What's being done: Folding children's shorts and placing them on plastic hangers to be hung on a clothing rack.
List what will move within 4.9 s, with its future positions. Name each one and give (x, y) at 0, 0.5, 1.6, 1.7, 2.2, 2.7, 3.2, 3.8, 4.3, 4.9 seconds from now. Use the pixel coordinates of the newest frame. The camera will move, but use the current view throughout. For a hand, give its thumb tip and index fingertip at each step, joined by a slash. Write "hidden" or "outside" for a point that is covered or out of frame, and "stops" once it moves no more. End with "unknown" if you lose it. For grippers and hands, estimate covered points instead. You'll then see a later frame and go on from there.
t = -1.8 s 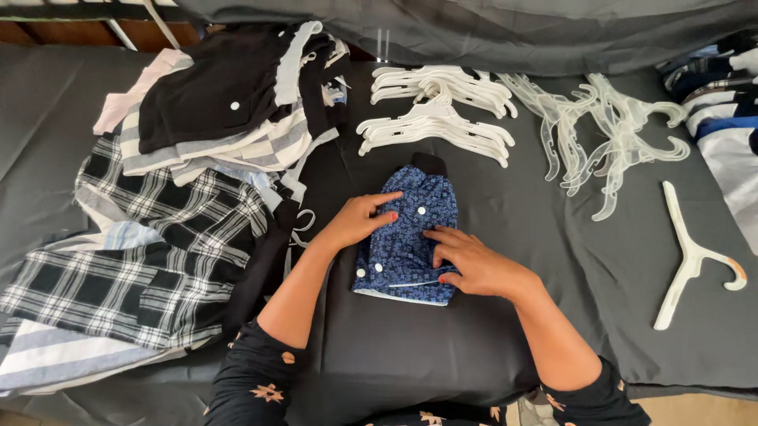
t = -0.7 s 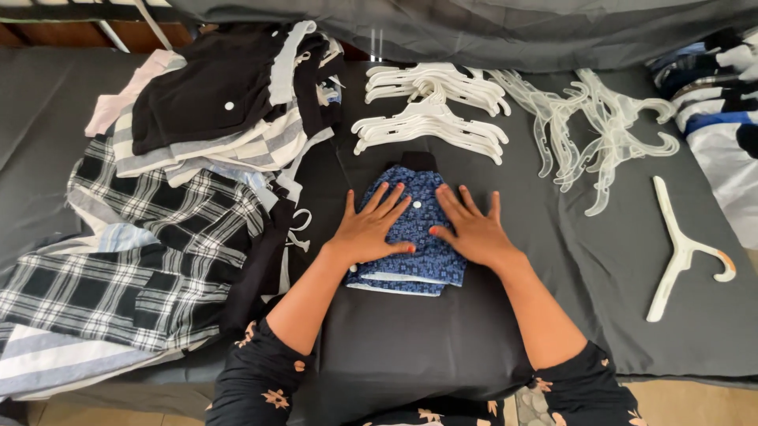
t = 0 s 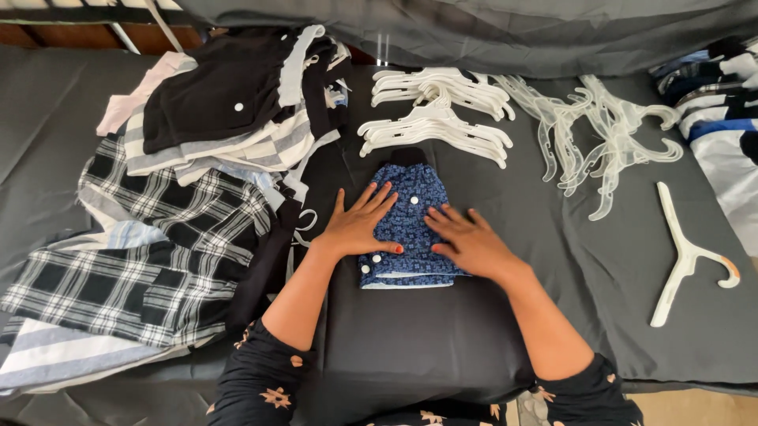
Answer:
blue patterned children's shorts: (410, 222) (407, 221) (406, 234) (404, 233) (418, 236) (426, 233) (423, 231) (425, 231) (426, 224) (413, 221)
left hand: (406, 251)/(396, 194) (421, 243)/(409, 195) (415, 198)/(405, 187) (405, 192)/(407, 183) (392, 186)/(420, 202) (430, 252)/(424, 200) (408, 270)/(405, 212) (429, 274)/(419, 213) (414, 238)/(414, 212) (432, 218)/(415, 195)
right hand: (431, 249)/(426, 221) (417, 233)/(414, 196) (444, 217)/(430, 215) (465, 201)/(458, 199) (464, 212)/(455, 196) (424, 225)/(448, 178) (430, 238)/(428, 207) (416, 256)/(422, 203) (460, 216)/(478, 193) (438, 221)/(426, 209)

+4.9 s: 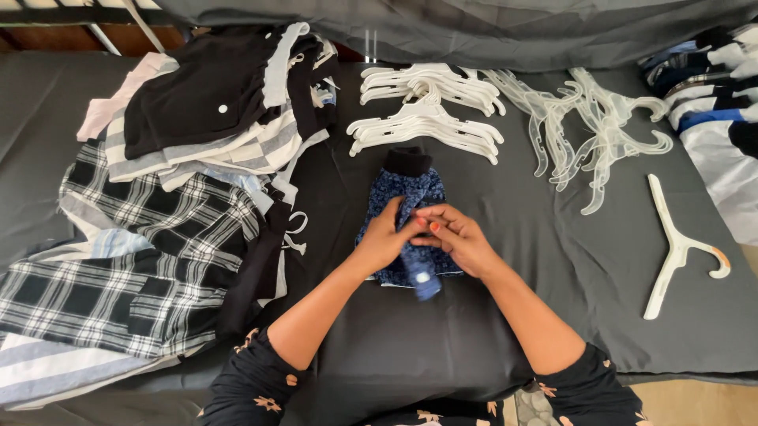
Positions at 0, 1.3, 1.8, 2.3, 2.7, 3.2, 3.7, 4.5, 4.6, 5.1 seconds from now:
blue patterned children's shorts: (406, 222) (423, 221) (422, 235) (423, 227) (423, 227) (433, 250) (433, 251) (434, 252) (433, 252) (427, 252)
left hand: (426, 219)/(408, 196) (410, 251)/(406, 212) (425, 257)/(418, 208) (402, 230)/(402, 205) (426, 260)/(426, 223) (439, 281)/(439, 254) (430, 264)/(436, 249) (431, 267)/(437, 250) (430, 268)/(437, 249) (419, 240)/(423, 207)
right hand: (431, 222)/(420, 211) (436, 217)/(444, 191) (417, 238)/(419, 204) (454, 212)/(464, 186) (429, 229)/(425, 206) (437, 219)/(426, 206) (454, 196)/(451, 196) (455, 199)/(460, 179) (436, 220)/(435, 192) (446, 234)/(454, 219)

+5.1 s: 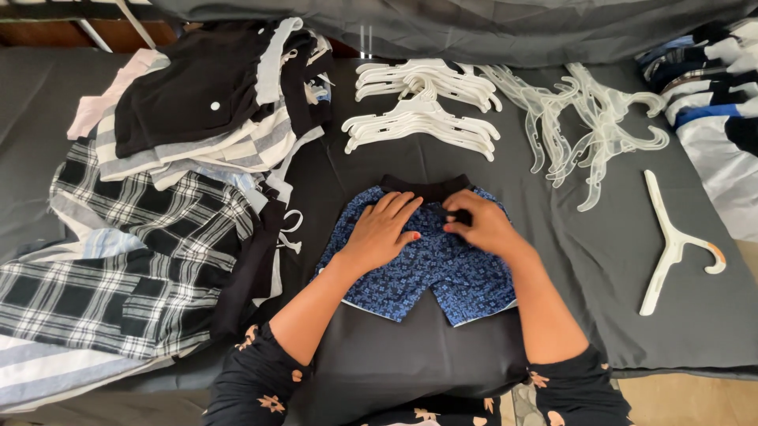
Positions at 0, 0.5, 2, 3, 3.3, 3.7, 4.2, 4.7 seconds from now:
left hand: (417, 234)/(420, 201) (411, 234)/(414, 205) (424, 240)/(426, 204) (369, 202)/(385, 194) (385, 228)/(391, 222) (380, 225)/(387, 227) (411, 207)/(408, 209) (423, 203)/(421, 201)
right hand: (444, 228)/(452, 212) (506, 225)/(480, 227) (421, 222)/(424, 190) (441, 215)/(437, 202) (434, 224)/(420, 223) (435, 225)/(420, 224) (438, 218)/(427, 221) (460, 196)/(452, 189)

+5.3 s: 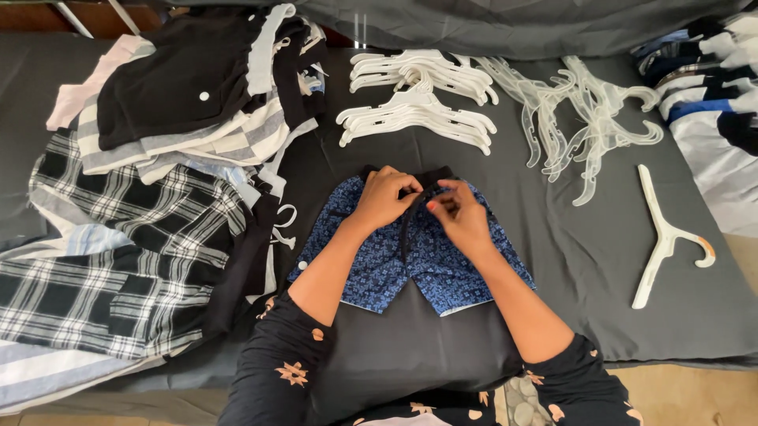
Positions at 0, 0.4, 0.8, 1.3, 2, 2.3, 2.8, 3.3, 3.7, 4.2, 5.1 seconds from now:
left hand: (417, 195)/(417, 194) (413, 190)/(415, 195) (423, 205)/(419, 194) (415, 192)/(422, 181) (415, 173)/(421, 165) (401, 152)/(407, 151) (372, 232)/(381, 220) (397, 172)/(380, 189) (390, 184)/(389, 186) (393, 181)/(397, 185) (389, 177)/(384, 180)
right hand: (432, 204)/(442, 185) (443, 206)/(436, 189) (444, 200)/(437, 187) (435, 202)/(430, 189) (436, 205)/(435, 195) (437, 206)/(435, 195) (435, 206)/(431, 198) (432, 204)/(429, 198) (437, 199)/(436, 193) (437, 199)/(436, 192) (452, 199)/(450, 198)

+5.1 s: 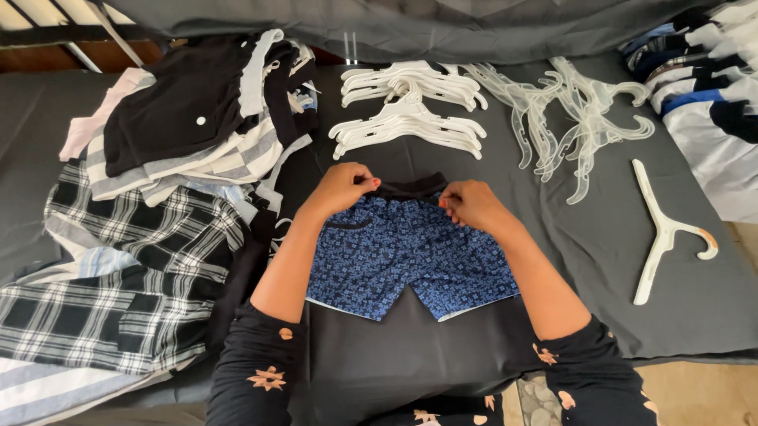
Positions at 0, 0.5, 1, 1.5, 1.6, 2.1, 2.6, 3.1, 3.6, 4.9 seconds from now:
left hand: (378, 185)/(374, 189) (402, 170)/(399, 186) (401, 179)/(402, 183) (408, 191)/(408, 184) (410, 192)/(408, 184) (408, 193)/(396, 186) (408, 201)/(412, 186) (408, 202)/(412, 180) (405, 201)/(414, 182) (406, 205)/(406, 203)
right hand: (444, 203)/(442, 201) (427, 177)/(424, 181) (422, 192)/(422, 188) (417, 195)/(421, 190) (418, 195)/(420, 191) (419, 196)/(420, 191) (415, 196)/(416, 194) (418, 194)/(416, 191) (422, 197)/(419, 196) (425, 198)/(423, 198)

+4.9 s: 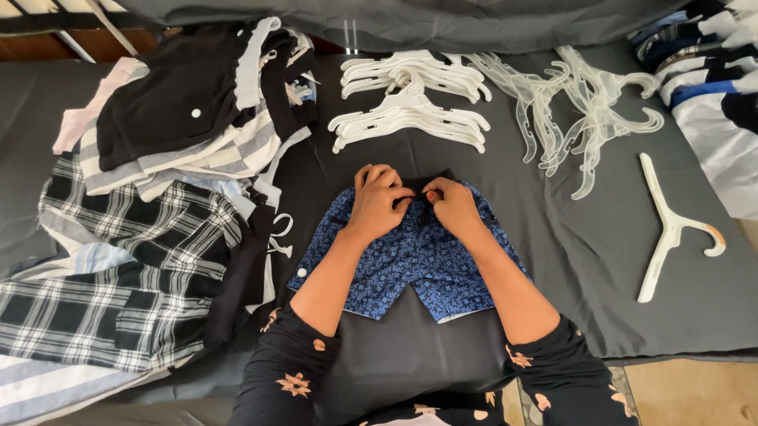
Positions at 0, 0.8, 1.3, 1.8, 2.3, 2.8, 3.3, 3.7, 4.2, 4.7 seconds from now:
blue patterned children's shorts: (410, 246) (411, 245) (409, 245) (412, 245) (410, 244) (415, 235) (416, 228) stops
left hand: (409, 199)/(409, 197) (416, 195)/(413, 193) (397, 202)/(393, 200) (397, 205)/(389, 202) (394, 200)/(387, 200) (397, 199)/(393, 189) (389, 243)/(398, 212) (392, 227)/(386, 201) (396, 230)/(401, 199) (418, 277)/(421, 241)
right hand: (428, 192)/(426, 192) (428, 192)/(426, 191) (426, 197)/(429, 190) (436, 189)/(432, 185) (432, 187)/(430, 186) (420, 201)/(428, 169) (459, 232)/(451, 203) (458, 209)/(466, 184) (449, 216)/(448, 186) (417, 258)/(420, 222)

